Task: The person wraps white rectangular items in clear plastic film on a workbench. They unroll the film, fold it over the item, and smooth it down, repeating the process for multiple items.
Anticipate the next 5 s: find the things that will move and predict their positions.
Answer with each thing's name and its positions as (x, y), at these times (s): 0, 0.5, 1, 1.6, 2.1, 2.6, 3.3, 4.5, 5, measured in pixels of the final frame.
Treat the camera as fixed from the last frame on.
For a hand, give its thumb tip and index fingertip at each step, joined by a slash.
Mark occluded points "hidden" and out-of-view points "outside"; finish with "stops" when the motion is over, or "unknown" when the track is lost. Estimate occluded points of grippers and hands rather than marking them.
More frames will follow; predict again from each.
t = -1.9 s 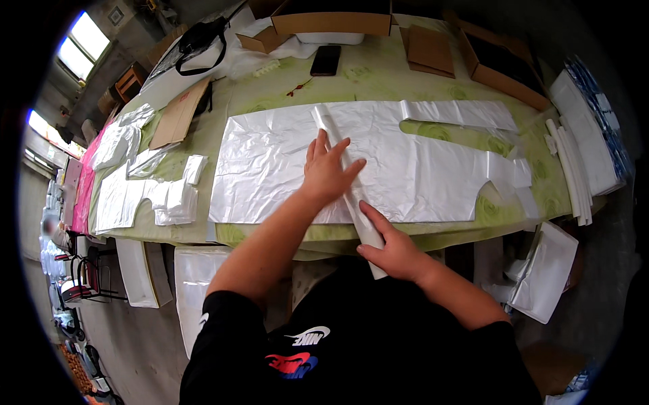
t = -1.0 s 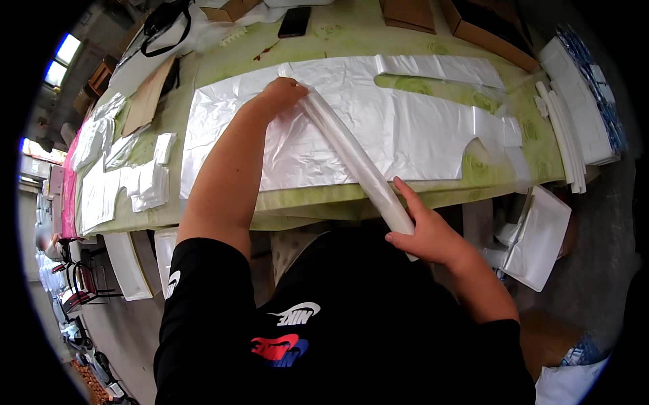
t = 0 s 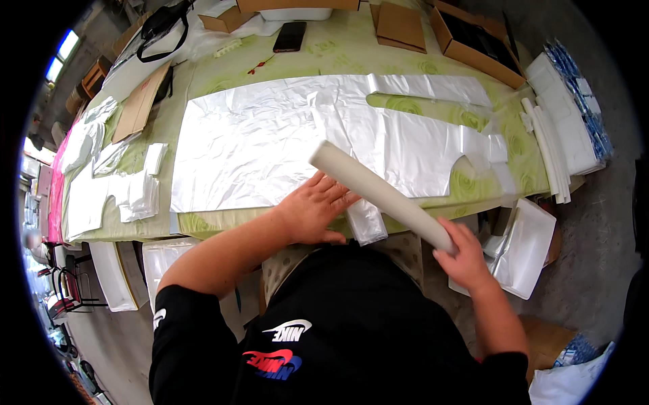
white rolling tube: (385, 197) (387, 116) stops
translucent white plastic bag: (343, 160) (343, 170) (342, 177) (336, 148) (345, 183) (346, 183) (345, 177) (340, 143) (341, 149)
left hand: (340, 236)/(357, 191) (340, 223)/(369, 202) (334, 213)/(339, 169) (337, 187)/(309, 131) (334, 199)/(346, 171) (328, 201)/(338, 174) (330, 194)/(333, 167) (331, 181)/(320, 140) (362, 191)/(345, 139)
right hand: (438, 253)/(439, 219) (421, 161)/(416, 131) (362, 207)/(355, 196) (349, 147)/(359, 157) (358, 209)/(344, 178) (360, 202)/(352, 195) (362, 198)/(346, 185) (349, 160)/(354, 161) (348, 160)/(355, 154)

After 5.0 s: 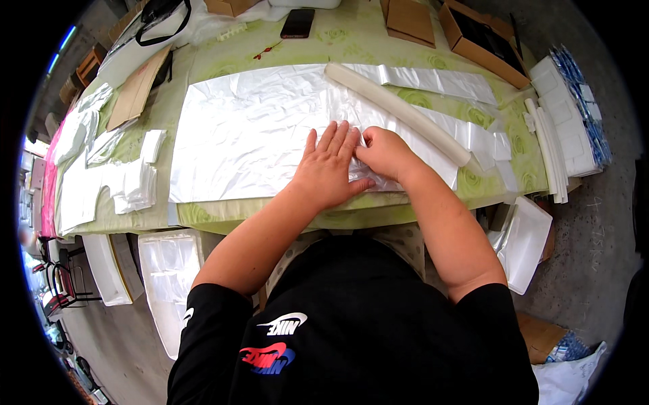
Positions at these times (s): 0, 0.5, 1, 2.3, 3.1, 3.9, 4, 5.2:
translucent white plastic bag: (349, 140) (358, 184) (365, 172) (340, 188) (221, 155) (152, 145) (156, 139) (151, 142)
translucent white plastic bag: (307, 124) (307, 124) (307, 124) (307, 124) (307, 124) (307, 124) (307, 124) (393, 141)
left hand: (369, 183)/(354, 130) (346, 201)/(352, 163) (338, 179)/(344, 174) (325, 221)/(328, 219) (206, 149)/(210, 140) (145, 135)/(145, 126) (152, 129)/(151, 121) (426, 175)/(420, 165)
right hand: (355, 151)/(362, 145) (372, 208)/(373, 194) (376, 185)/(375, 178) (350, 196)/(348, 170) (358, 197)/(359, 193) (427, 167)/(430, 154) (446, 156)/(450, 137) (413, 217)/(411, 202)

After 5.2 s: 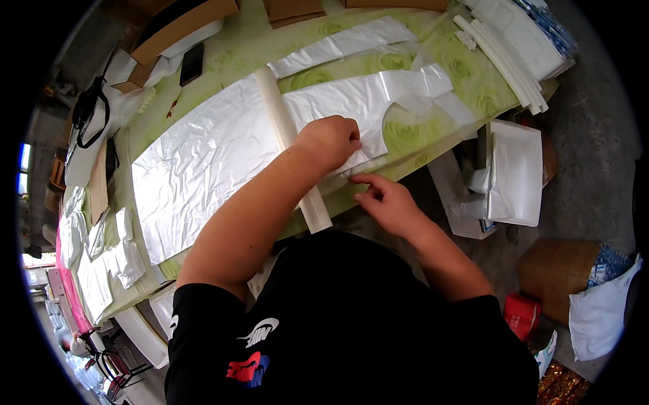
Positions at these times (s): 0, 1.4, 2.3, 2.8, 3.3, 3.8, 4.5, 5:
white rolling tube: (289, 145) (289, 145) (266, 156) (248, 165) (218, 175) (217, 173) (201, 187) (204, 185)
translucent white plastic bag: (274, 145) (268, 127) (248, 153) (241, 151) (238, 152) (254, 145) (221, 161) (219, 166)
left hand: (358, 149)/(350, 140) (210, 102)/(208, 93) (271, 177)/(258, 140) (269, 153)/(271, 143) (250, 192)/(240, 165) (249, 195)/(239, 168) (215, 195)/(207, 170) (244, 204)/(233, 188)
right hand: (356, 199)/(353, 183) (409, 89)/(421, 64) (342, 158)/(334, 140) (284, 183)/(273, 174) (257, 110)/(261, 89) (357, 64)/(351, 34) (233, 179)/(217, 163) (237, 167)/(222, 136)

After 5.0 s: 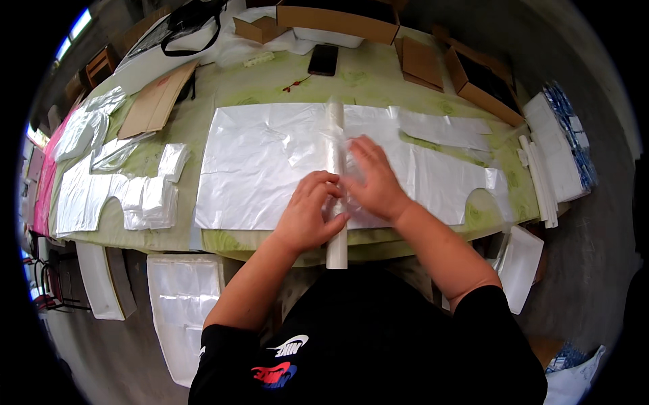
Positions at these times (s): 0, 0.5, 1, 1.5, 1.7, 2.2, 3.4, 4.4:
white rolling tube: (336, 180) (323, 182) (293, 180) (262, 176) (239, 178) (209, 178) (361, 190) (376, 205)
translucent white plastic bag: (304, 165) (289, 157) (275, 163) (259, 162) (238, 165) (211, 162) (355, 181) (369, 193)
left hand: (340, 215)/(340, 195) (335, 178)/(346, 171) (308, 172)/(318, 161) (263, 195)/(277, 186) (240, 181)/(245, 160) (222, 175)/(194, 148) (357, 163)/(341, 132) (340, 128)/(333, 126)
right hand: (347, 179)/(349, 145) (299, 217)/(289, 201) (276, 231)/(272, 231) (319, 259)/(316, 258) (332, 265)/(329, 261) (337, 267)/(334, 264) (375, 244)/(377, 202) (397, 262)/(400, 227)

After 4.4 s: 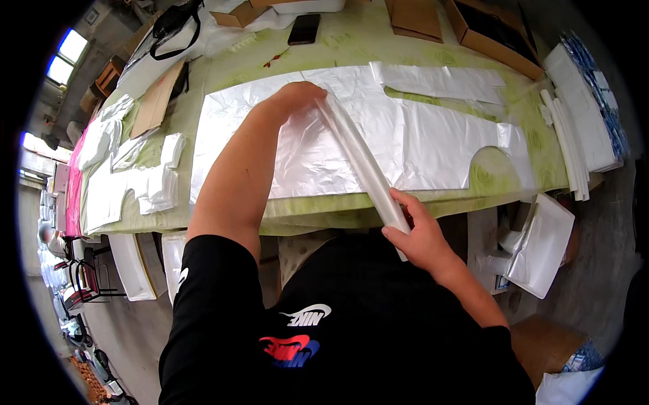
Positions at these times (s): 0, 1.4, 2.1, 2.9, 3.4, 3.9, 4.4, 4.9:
white rolling tube: (364, 169) (441, 258) (422, 121) (440, 132) stops
translucent white plastic bag: (358, 157) (365, 157) (376, 160) (382, 170) (384, 158) (380, 140) (382, 182) (383, 182)
left hand: (326, 93)/(322, 93) (354, 88)/(337, 64) (363, 249)/(394, 194) (360, 209)/(381, 173) (371, 176)/(372, 150) (384, 177)/(382, 132) (366, 216)/(385, 181) (358, 188)/(376, 174)
right hand: (387, 231)/(392, 193) (462, 314)/(464, 291) (456, 163)/(460, 138) (418, 210)/(409, 179) (392, 177)/(393, 168) (387, 147)/(396, 150) (396, 208)/(400, 186) (403, 193)/(396, 179)

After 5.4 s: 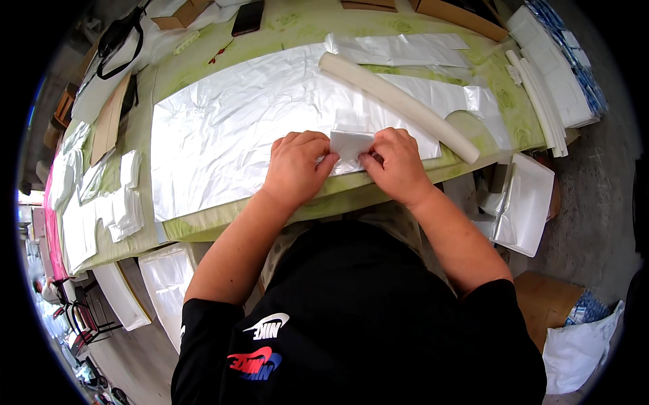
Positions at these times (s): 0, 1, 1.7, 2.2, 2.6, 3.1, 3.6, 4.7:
white rolling tube: (402, 102) (402, 102) (402, 102) (402, 102) (402, 102) (388, 96) (347, 124) (465, 117)
translucent white plastic bag: (351, 142) (348, 133) (315, 223) (253, 196) (133, 163) (128, 167) stops
left hand: (329, 158)/(327, 152) (345, 145)/(344, 112) (310, 205)/(325, 200) (244, 201)/(244, 196) (123, 170)/(127, 156) (159, 170)/(160, 165) (348, 145)/(355, 119) (341, 141)/(341, 122)
right hand: (365, 159)/(369, 153) (360, 137)/(361, 112) (323, 199)/(318, 178) (303, 187)/(299, 171) (307, 194)/(299, 188) (412, 137)/(412, 111) (372, 188)/(375, 147) (469, 146)/(473, 122)

